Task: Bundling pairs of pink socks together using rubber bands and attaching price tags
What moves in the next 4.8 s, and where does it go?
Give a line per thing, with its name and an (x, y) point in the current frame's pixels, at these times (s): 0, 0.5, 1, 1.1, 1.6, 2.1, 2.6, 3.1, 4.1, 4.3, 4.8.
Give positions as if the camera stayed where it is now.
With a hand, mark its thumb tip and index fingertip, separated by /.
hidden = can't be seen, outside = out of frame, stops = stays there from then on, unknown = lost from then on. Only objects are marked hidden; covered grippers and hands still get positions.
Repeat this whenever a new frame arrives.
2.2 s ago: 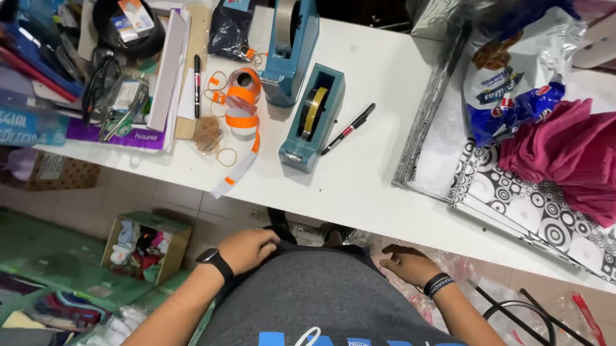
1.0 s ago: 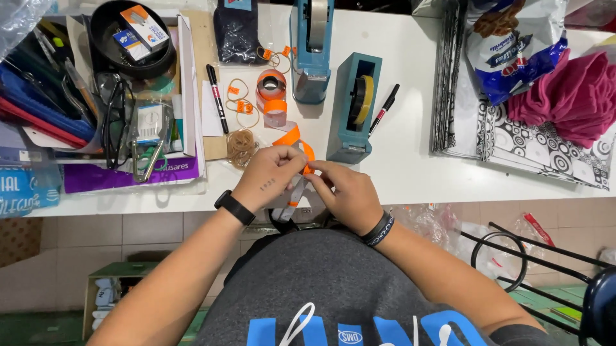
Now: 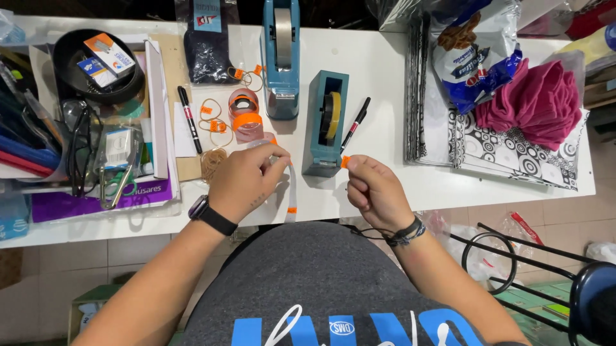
small orange price tag with white back: (345, 162) (332, 151) (329, 149) (328, 149) (330, 148) (330, 147) (329, 148) (331, 162) (326, 174) (327, 177) (324, 191)
left hand: (282, 161)/(287, 160) (314, 146)/(320, 147) (320, 148)/(320, 149) (320, 149)/(321, 150) (320, 149)/(321, 148) (321, 148)/(322, 148) (322, 148)/(322, 149) (327, 161)/(326, 163) (315, 163)/(322, 162) (318, 169)/(330, 165) (314, 176)/(329, 160)
right hand: (351, 164)/(351, 168) (339, 150)/(337, 157) (336, 150)/(328, 151) (337, 149)/(328, 150) (338, 148)/(330, 151) (338, 147)/(331, 152) (337, 147)/(331, 153) (337, 163)/(333, 166) (331, 176)/(326, 178) (330, 171)/(329, 181) (327, 174)/(329, 182)

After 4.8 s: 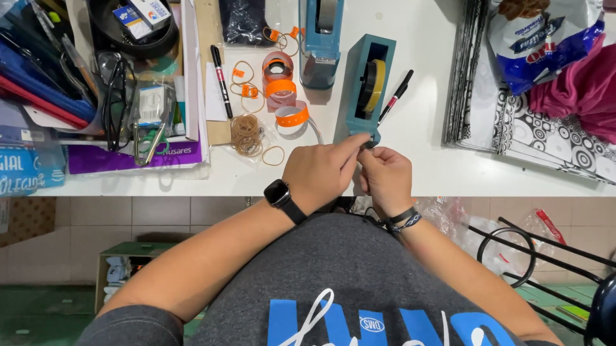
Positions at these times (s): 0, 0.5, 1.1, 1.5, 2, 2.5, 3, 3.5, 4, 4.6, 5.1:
small orange price tag with white back: (356, 169) (352, 184) (423, 209) (513, 204) (567, 199) (589, 196) hidden hidden hidden hidden (526, 171)
tan rubber band: (273, 156) (272, 155) (396, 188) (491, 200) (561, 201) (584, 203) (554, 186) (514, 155) (501, 152) (504, 148) (533, 157)
left hand: (350, 151)/(367, 136) (279, 168)/(276, 165) (382, 187)/(383, 191) (480, 186)/(480, 191) (544, 186)/(543, 192) (569, 187)/(564, 193) (552, 156)/(533, 154) (511, 173)/(506, 162) (499, 168)/(494, 159) (504, 165)/(496, 159) (518, 174)/(514, 169)
right hand: (359, 151)/(361, 160) (353, 187)/(354, 188) (424, 206)/(420, 206) (515, 200)/(510, 201) (568, 197)/(569, 189) (588, 203)/(588, 198) (554, 179)/(556, 179) (514, 166)/(512, 167) (498, 163)/(496, 165) (501, 159)/(500, 163) (527, 167)/(537, 172)

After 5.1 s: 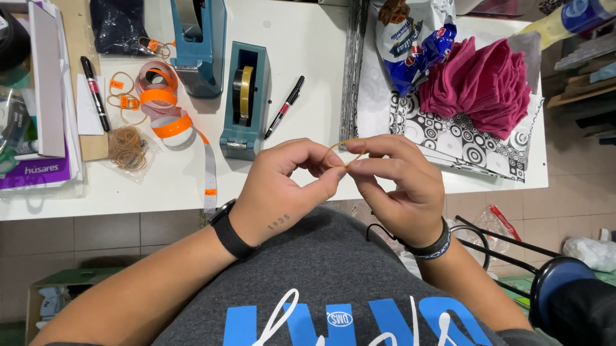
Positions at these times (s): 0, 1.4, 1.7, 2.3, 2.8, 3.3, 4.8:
small orange price tag with white back: (346, 167) (363, 194) (362, 199) (359, 195) (357, 190) (354, 181) (353, 186)
tan rubber band: (344, 153) (381, 214) (372, 220) (370, 214) (372, 207) (373, 196) (360, 201)
left hand: (340, 171)/(339, 166) (356, 206)/(362, 199) (354, 200)/(357, 205) (353, 198)/(355, 200) (355, 194)/(357, 196) (351, 190)/(350, 192) (354, 195)/(354, 192)
right hand: (352, 164)/(350, 168) (365, 209)/(379, 205) (359, 211)/(369, 211) (369, 206)/(366, 197) (368, 195)/(364, 200) (364, 187)/(362, 193) (357, 181)/(361, 175)

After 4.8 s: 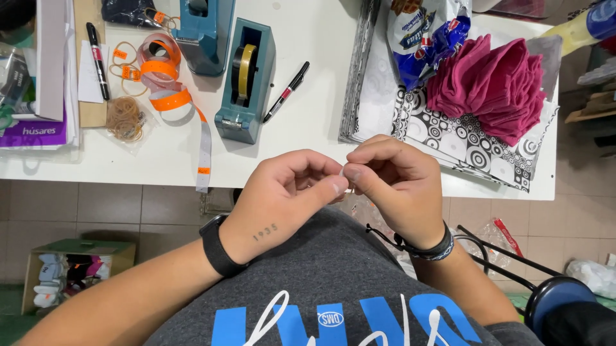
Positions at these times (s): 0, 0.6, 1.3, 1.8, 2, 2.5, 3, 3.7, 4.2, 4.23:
small orange price tag with white back: (343, 173) (370, 182) (367, 196) (254, 211) (241, 216) (252, 220) (282, 219) hidden hidden hidden
tan rubber band: (348, 189) (360, 205) (355, 206) (243, 224) (229, 227) (237, 233) (274, 231) (389, 217) (408, 223) (408, 224)
left hand: (342, 182)/(344, 179) (363, 182)/(360, 191) (362, 200)/(364, 202) (246, 213)/(250, 215) (230, 219)/(235, 223) (243, 219)/(240, 226) (276, 216)/(284, 222) (394, 202)/(405, 205) (425, 201)/(431, 203) (425, 202)/(429, 204)
right hand: (348, 169)/(352, 163) (369, 192)/(373, 177) (377, 197)/(373, 193) (244, 240)/(259, 208) (245, 220)/(248, 216) (268, 213)/(266, 220) (287, 217)/(292, 213) (400, 226)/(405, 199) (426, 222)/(434, 204) (426, 222)/(434, 204)

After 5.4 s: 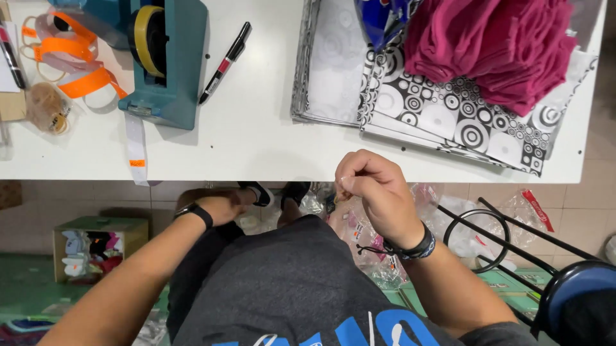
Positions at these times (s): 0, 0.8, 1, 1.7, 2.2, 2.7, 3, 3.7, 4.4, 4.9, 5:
small orange price tag with white back: hidden hidden hidden (83, 211) (12, 243) (7, 243) (35, 232) (92, 184) (101, 166) (93, 166) (91, 166)
tan rubber band: (342, 195) (277, 187) (235, 187) (77, 211) outside outside (9, 226) (90, 198) hidden hidden hidden
small piece of clear tape: hidden hidden hidden hidden hidden hidden hidden (158, 91) (162, 113) (187, 113) (189, 120)
left hand: (246, 203)/(238, 209) (162, 210)/(135, 208) (192, 217)/(184, 216) (46, 213)/(57, 205) outside outside outside/(12, 233) (79, 189)/(93, 181) (88, 164)/(94, 166) (114, 155)/(113, 158) (108, 153)/(111, 153)
right hand: (343, 178)/(344, 186) (276, 169)/(282, 184) (240, 169)/(235, 184) (106, 204)/(114, 201) (38, 246)/(57, 244) (33, 243)/(60, 241) (51, 234)/(69, 237) (160, 97)/(163, 99) (163, 121)/(170, 133) (188, 121)/(194, 131) (189, 128)/(193, 133)

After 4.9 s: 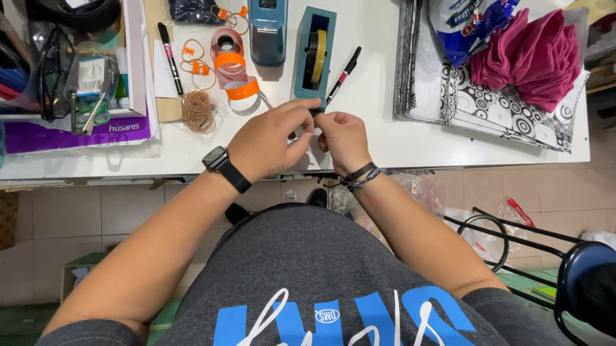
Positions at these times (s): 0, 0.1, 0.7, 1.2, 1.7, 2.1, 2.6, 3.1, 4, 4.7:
small orange price tag with white back: (319, 134) (321, 133) (332, 127) (351, 125) (356, 127) (356, 129) (355, 133) (356, 134) (359, 137) (356, 145)
tan rubber band: hidden hidden (332, 146) (341, 153) (347, 154) (349, 157) (350, 161) (348, 159) (352, 167) (349, 171)
small piece of clear tape: (315, 113) (315, 119) (347, 134) (357, 126) (355, 135) (355, 138) (355, 143) (373, 140) (356, 157) (352, 156)
left hand: (305, 134)/(304, 136) (306, 131)/(306, 132) (320, 132)/(326, 129) (332, 138)/(346, 131) (337, 139)/(353, 133) (339, 144)/(355, 138) (336, 147)/(352, 143) (334, 144)/(349, 138) (341, 152)/(356, 144) (337, 157)/(353, 153)
right hand: (315, 120)/(317, 128) (315, 126)/(315, 130) (353, 139)/(349, 136) (354, 141)/(354, 136) (362, 137)/(362, 137) (361, 140)/(363, 141) (363, 144)/(362, 146) (377, 148)/(371, 147) (367, 148)/(367, 149) (356, 152)/(365, 125)

